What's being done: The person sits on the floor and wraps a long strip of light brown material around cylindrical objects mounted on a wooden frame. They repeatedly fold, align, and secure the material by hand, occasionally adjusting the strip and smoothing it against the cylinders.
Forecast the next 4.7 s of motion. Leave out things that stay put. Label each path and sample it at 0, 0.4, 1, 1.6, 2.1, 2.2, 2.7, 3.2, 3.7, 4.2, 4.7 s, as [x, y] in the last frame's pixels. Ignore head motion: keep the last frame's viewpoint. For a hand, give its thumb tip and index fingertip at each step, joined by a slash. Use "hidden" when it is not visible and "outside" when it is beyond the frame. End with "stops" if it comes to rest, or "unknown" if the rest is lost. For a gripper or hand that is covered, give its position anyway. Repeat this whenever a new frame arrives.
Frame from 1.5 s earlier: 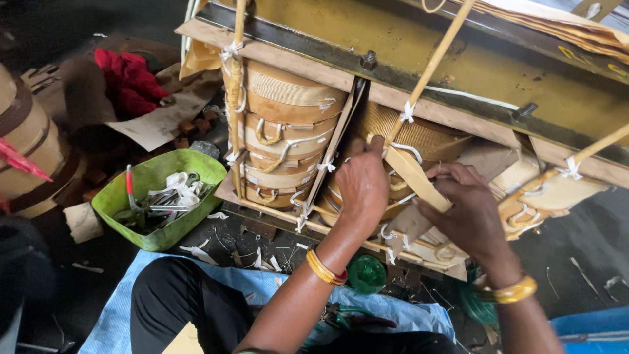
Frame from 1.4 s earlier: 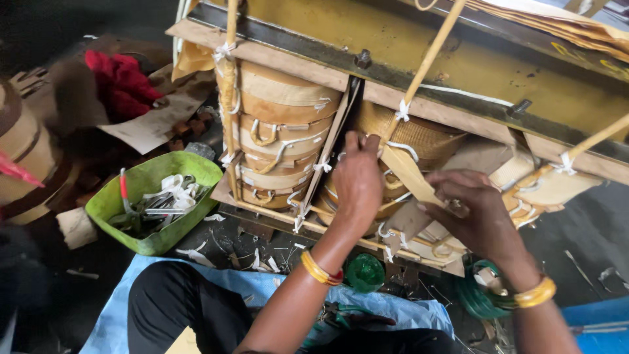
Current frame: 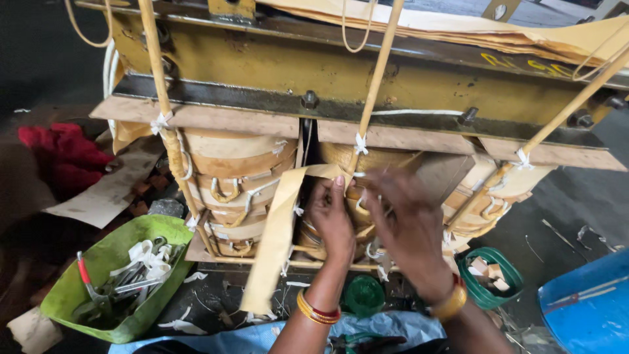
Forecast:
narrow tan paper strip: [278, 221] [288, 222] [302, 205] [307, 193] [316, 184] [321, 172] [395, 194] [327, 189] [259, 204] [299, 194] [302, 188]
left hand: [339, 180]/[345, 185] [340, 176]/[331, 170] [357, 179]/[351, 169] [357, 174]/[356, 164] [356, 178]/[353, 162] [356, 181]/[349, 161] [355, 177]/[349, 168] [350, 206]/[364, 183] [340, 174]/[339, 174] [349, 177]/[345, 163] [355, 167]/[351, 160]
right hand: [362, 207]/[360, 186] [367, 189]/[359, 177] [368, 185]/[374, 168] [367, 181]/[373, 166] [378, 191]/[384, 170] [380, 190]/[379, 170] [419, 230]/[421, 216] [298, 220]/[308, 228] [349, 169]/[358, 161] [353, 164]/[356, 159] [366, 183]/[368, 161]

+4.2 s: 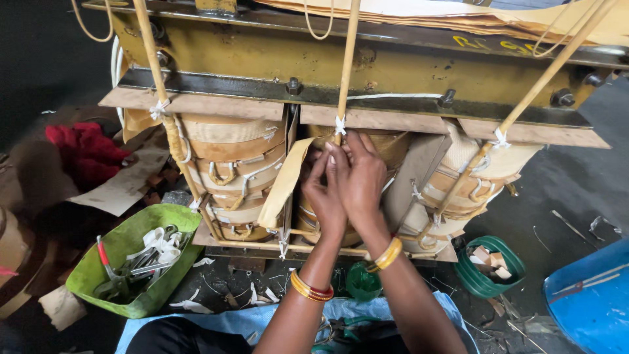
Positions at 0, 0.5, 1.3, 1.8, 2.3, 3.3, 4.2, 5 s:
narrow tan paper strip: [288, 175] [291, 170] [351, 145] [355, 170] [277, 190] [283, 160] [302, 147] [341, 139]
left hand: [335, 159]/[331, 146] [341, 149]/[337, 143] [340, 150]/[336, 145] [340, 156]/[334, 143] [326, 157]/[323, 161] [330, 148]/[324, 148] [333, 147]/[339, 142] [343, 145]/[345, 140]
right hand: [337, 146]/[340, 141] [350, 164]/[351, 143] [365, 173]/[369, 151] [361, 195]/[367, 198] [315, 231]/[322, 233] [353, 288]/[350, 278] [361, 178]/[357, 158] [358, 171]/[363, 149]

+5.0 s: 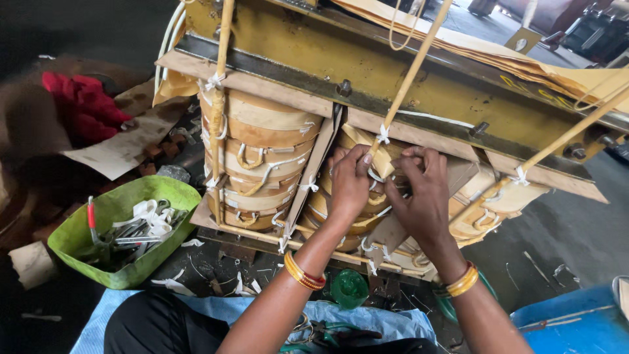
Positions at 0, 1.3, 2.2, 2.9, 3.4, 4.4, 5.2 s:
narrow tan paper strip: [371, 149] [325, 187] [332, 146] [351, 137] [380, 156] [361, 162] [342, 138]
left hand: [370, 156]/[372, 151] [356, 177]/[353, 161] [360, 157]/[361, 150] [368, 153]/[366, 151] [374, 152]/[370, 150] [369, 166]/[365, 154] [358, 144]/[361, 150]
right hand: [384, 183]/[394, 163] [332, 157]/[338, 172] [372, 182]/[379, 171] [378, 169]/[387, 148] [384, 167]/[392, 150] [354, 156]/[358, 169] [370, 177]/[378, 165]

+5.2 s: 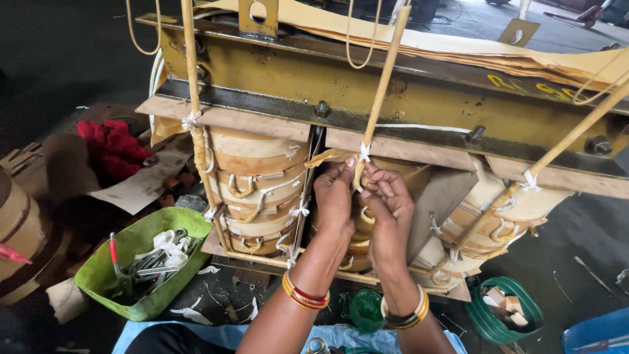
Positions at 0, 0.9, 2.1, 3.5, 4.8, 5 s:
narrow tan paper strip: [332, 156] [368, 167] [353, 167] [365, 170] [371, 164] hidden
left hand: [351, 160]/[355, 166] [362, 161]/[360, 158] [345, 167]/[355, 178] [358, 166]/[350, 161] [375, 152]/[386, 158] [370, 157]/[377, 154]
right hand: [363, 194]/[370, 181] [378, 183]/[378, 159] [344, 194]/[348, 190] [360, 321]/[355, 310] [400, 192]/[372, 172] [386, 187]/[368, 178]

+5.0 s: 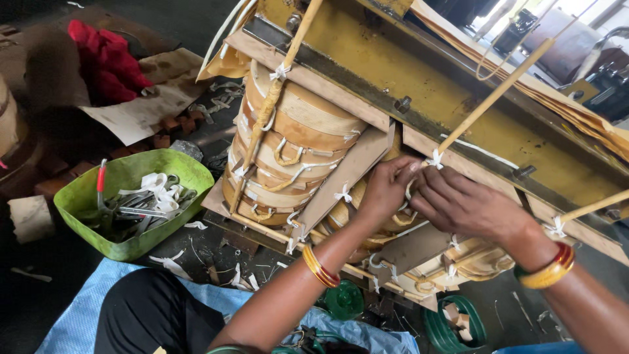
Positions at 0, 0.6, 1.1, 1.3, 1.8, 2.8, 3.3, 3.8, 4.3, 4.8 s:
narrow tan paper strip: hidden hidden hidden hidden [417, 176] [407, 185] [401, 190] hidden hidden hidden
long tan paper sheet: hidden hidden hidden hidden hidden hidden [170, 344] outside outside outside
left hand: [416, 166]/[422, 164] [401, 176]/[405, 178] [398, 170]/[398, 164] [397, 186]/[401, 170] [405, 167]/[409, 172] [390, 176]/[399, 177] [282, 260]/[290, 248] outside outside/[208, 342] [267, 341]/[261, 335]
right hand: [435, 200]/[422, 188] [426, 193]/[390, 177] [424, 196]/[413, 182] [415, 186]/[408, 174] [444, 197]/[451, 189] [376, 215]/[397, 181] [393, 201]/[422, 190] [261, 284]/[281, 256] [288, 324]/[289, 317] outside

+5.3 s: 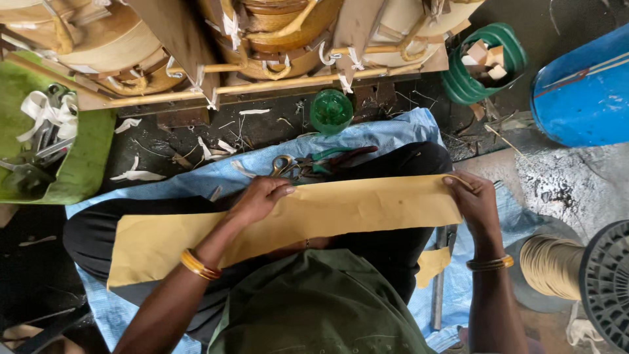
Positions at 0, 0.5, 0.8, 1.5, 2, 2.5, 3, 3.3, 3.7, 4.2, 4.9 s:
long tan paper sheet: [305, 214] [394, 192] [394, 201] [389, 197] [395, 209] [389, 209] [389, 216] [396, 214] [407, 210] [400, 209] [421, 214]
wide tan paper piece: hidden [184, 246] [218, 219] stops
left hand: [293, 188]/[283, 195] [272, 183]/[261, 168] [319, 183]/[314, 148] [336, 172]/[327, 170] [322, 176]/[339, 173] [337, 194]/[343, 172] [333, 205]/[332, 193] [331, 200]/[329, 191] [313, 200]/[346, 193] [320, 205]/[350, 199] [382, 210]/[394, 203]
right hand: [447, 181]/[442, 180] [477, 198]/[473, 194] [470, 198]/[465, 196] [461, 216]/[460, 205] [471, 230]/[469, 225] [456, 225]/[460, 219] [465, 223]/[464, 225] [473, 230]/[469, 225] [490, 228]/[487, 225] [479, 218]/[472, 213] [465, 189]/[462, 185]

